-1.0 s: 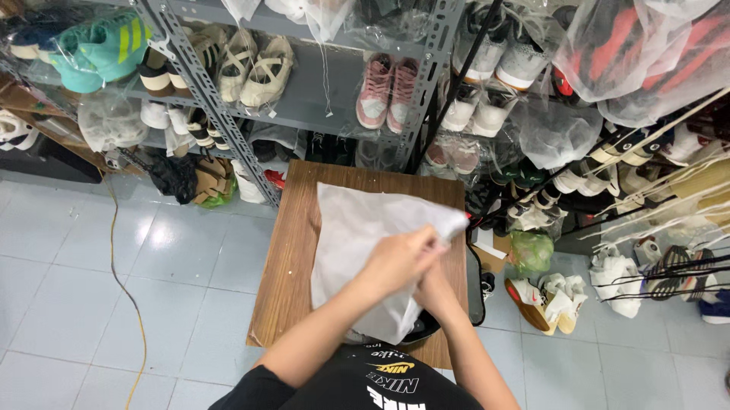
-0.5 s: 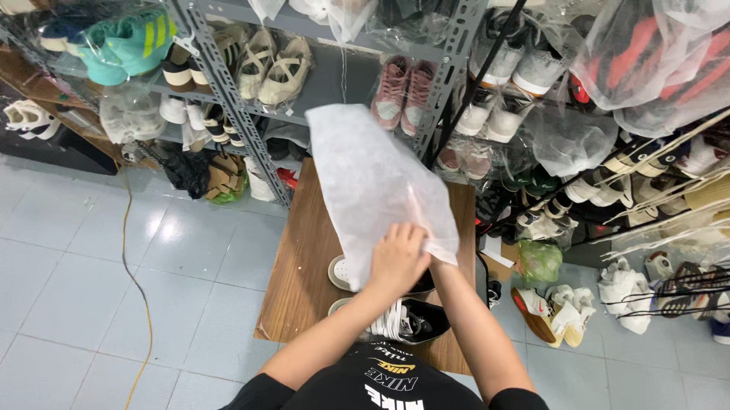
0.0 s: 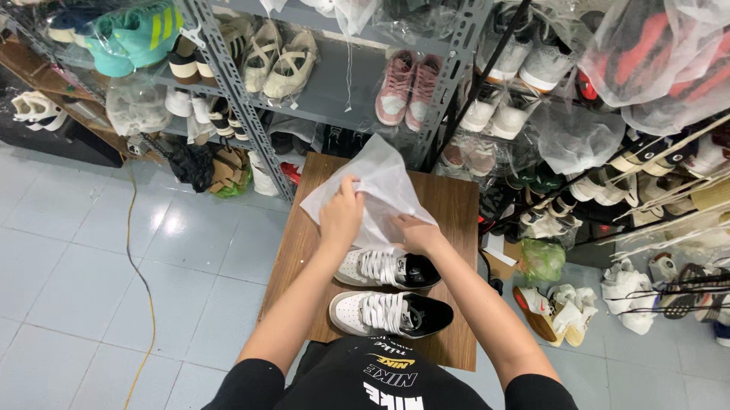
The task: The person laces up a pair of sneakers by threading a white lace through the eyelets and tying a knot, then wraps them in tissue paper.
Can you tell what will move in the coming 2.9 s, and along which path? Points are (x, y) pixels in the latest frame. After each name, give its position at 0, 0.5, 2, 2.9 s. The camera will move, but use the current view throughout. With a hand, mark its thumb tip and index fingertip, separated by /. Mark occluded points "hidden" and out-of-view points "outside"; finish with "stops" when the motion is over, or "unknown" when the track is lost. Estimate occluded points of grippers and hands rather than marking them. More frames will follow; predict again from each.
white translucent tissue bag: (374, 196) (374, 198) (316, 179) (361, 186)
white and black sneaker: (386, 269) (386, 269) (456, 262) (413, 264)
left hand: (361, 194)/(353, 181) (397, 232)/(393, 211) (344, 149)/(328, 152) (388, 190)/(370, 196)
right hand: (397, 248)/(388, 213) (382, 263)/(385, 244) (515, 278)/(504, 262) (469, 279)/(457, 271)

